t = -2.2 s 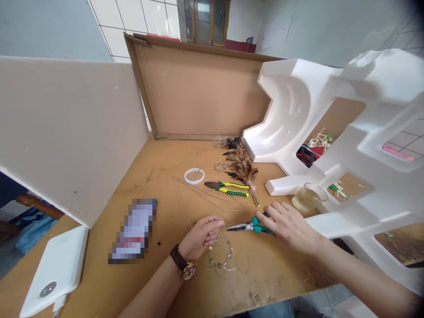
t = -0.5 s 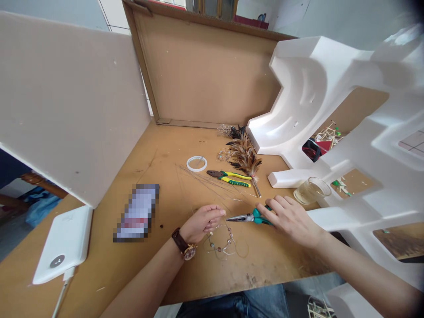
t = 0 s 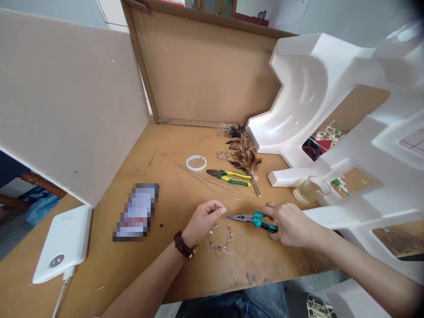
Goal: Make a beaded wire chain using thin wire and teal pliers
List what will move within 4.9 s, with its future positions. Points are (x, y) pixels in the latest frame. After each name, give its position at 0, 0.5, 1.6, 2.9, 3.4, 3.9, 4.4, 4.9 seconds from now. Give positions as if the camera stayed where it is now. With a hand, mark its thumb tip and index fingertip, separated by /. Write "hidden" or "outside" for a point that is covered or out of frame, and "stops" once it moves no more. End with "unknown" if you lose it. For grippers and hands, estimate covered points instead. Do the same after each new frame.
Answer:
teal-handled needle-nose pliers: (256, 220) (267, 215) (250, 219) (254, 226) (256, 214) (251, 213) (261, 204) (261, 204)
left hand: (227, 209)/(224, 215) (226, 212)/(222, 216) (226, 209)/(217, 218) (224, 213)/(218, 222) (223, 206)/(217, 215) (228, 213)/(223, 220) (228, 214)/(223, 222) (226, 210)/(223, 217)
right hand: (273, 227)/(260, 216) (286, 222)/(272, 211) (267, 214)/(253, 207) (272, 239)/(258, 226) (262, 224)/(264, 214) (251, 220)/(253, 206) (232, 205)/(226, 208) (230, 208)/(227, 213)

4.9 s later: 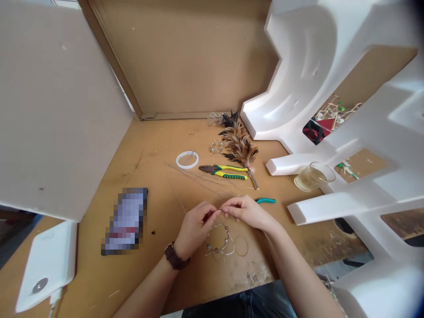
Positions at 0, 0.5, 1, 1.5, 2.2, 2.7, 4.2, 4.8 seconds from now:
beaded wire chain: (218, 238) (222, 233) (219, 220) (220, 219) (220, 223) (220, 225) (229, 222) (219, 227)
left hand: (219, 211)/(217, 219) (219, 215)/(219, 222) (214, 201)/(214, 209) (212, 199)/(214, 205) (215, 203)/(216, 208) (218, 205)/(217, 211) (220, 221)/(228, 206) (218, 209)/(222, 207)
right hand: (223, 210)/(221, 215) (231, 204)/(229, 209) (237, 199)/(234, 205) (238, 198)/(234, 203) (229, 208)/(225, 212) (228, 211)/(225, 214) (229, 210)/(227, 215) (231, 203)/(226, 204)

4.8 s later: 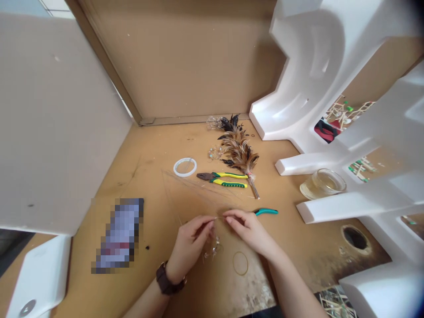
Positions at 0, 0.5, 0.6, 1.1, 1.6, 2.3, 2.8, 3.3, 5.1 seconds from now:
beaded wire chain: (214, 246) (215, 234) (215, 233) (219, 232) (219, 233) stops
left hand: (213, 224)/(218, 222) (204, 217)/(207, 212) (204, 217)/(206, 210) (207, 220)/(212, 215) (204, 215)/(208, 214) stops
right hand: (227, 218)/(222, 218) (223, 236)/(221, 238) (226, 232)/(221, 232) (228, 222)/(226, 223) (230, 214)/(224, 217) (231, 213)/(225, 211) (231, 211)/(226, 211) (231, 212)/(225, 211) (231, 213)/(225, 215)

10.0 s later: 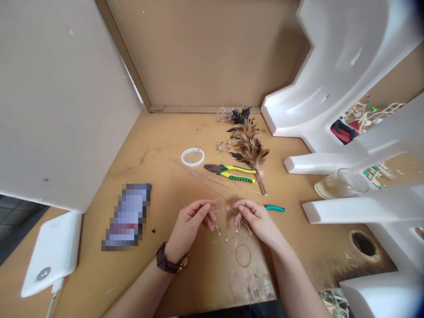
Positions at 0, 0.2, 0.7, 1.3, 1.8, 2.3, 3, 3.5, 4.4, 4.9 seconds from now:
beaded wire chain: (227, 229) (228, 228) (228, 225) (229, 224) (229, 226) (232, 228) (232, 230) (231, 230) (229, 234) (227, 237)
left hand: (211, 206)/(216, 204) (211, 206)/(216, 204) (213, 207)/(218, 206) (217, 210)/(223, 209) (219, 212)/(223, 211) (222, 219)/(227, 217) (223, 221)/(227, 221) (223, 223)/(227, 225) (223, 219)/(219, 225) (217, 213)/(218, 215)
right hand: (238, 206)/(234, 208) (238, 206)/(234, 207) (236, 208)/(232, 206) (231, 213)/(231, 213) (235, 211)/(234, 210) (234, 215)/(233, 213) (238, 218)/(232, 209) (236, 220)/(230, 208) (233, 221)/(228, 212) (229, 219)/(226, 209)

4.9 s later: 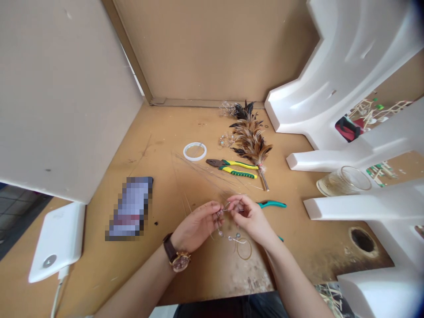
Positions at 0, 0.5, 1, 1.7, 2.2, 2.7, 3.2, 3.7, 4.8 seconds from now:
teal-handled needle-nose pliers: (262, 206) (262, 206) (258, 215) (265, 222) (267, 239) (263, 244) (262, 252) (263, 256) (262, 256)
beaded wire chain: (229, 231) (223, 231) (220, 239) (218, 248) (217, 250) (220, 247) (220, 247) stops
left hand: (220, 207)/(220, 209) (219, 203)/(221, 210) (215, 205)/(217, 213) (213, 211)/(214, 219) (217, 215)/(218, 224) stops
right hand: (232, 213)/(229, 203) (229, 216)/(227, 204) (260, 220)/(258, 201) (275, 229)/(270, 218) (286, 249)/(270, 228) (281, 253)/(266, 235) (280, 264)/(272, 257) (279, 268)/(274, 263) (278, 269)/(271, 261)

